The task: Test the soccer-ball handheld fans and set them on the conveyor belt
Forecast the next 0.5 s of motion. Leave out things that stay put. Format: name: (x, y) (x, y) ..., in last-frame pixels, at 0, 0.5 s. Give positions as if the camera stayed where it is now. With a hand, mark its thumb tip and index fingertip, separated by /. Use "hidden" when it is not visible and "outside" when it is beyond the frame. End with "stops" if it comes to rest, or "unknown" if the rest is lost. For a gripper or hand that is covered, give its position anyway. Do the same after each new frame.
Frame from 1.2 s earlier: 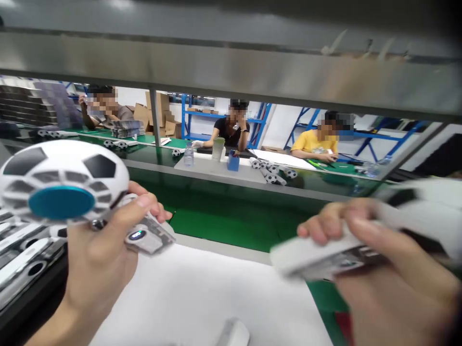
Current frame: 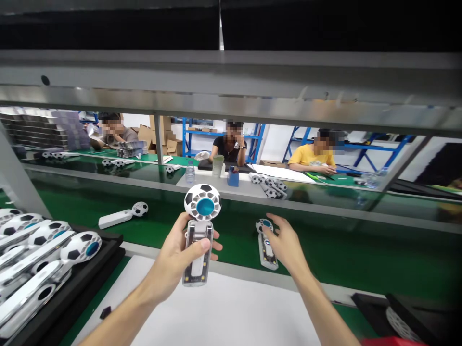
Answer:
soccer-ball handheld fan: (199, 235) (209, 250)
left hand: (212, 235)/(207, 220) (210, 234)/(216, 231)
right hand: (263, 225)/(264, 215) (210, 280)/(221, 225)

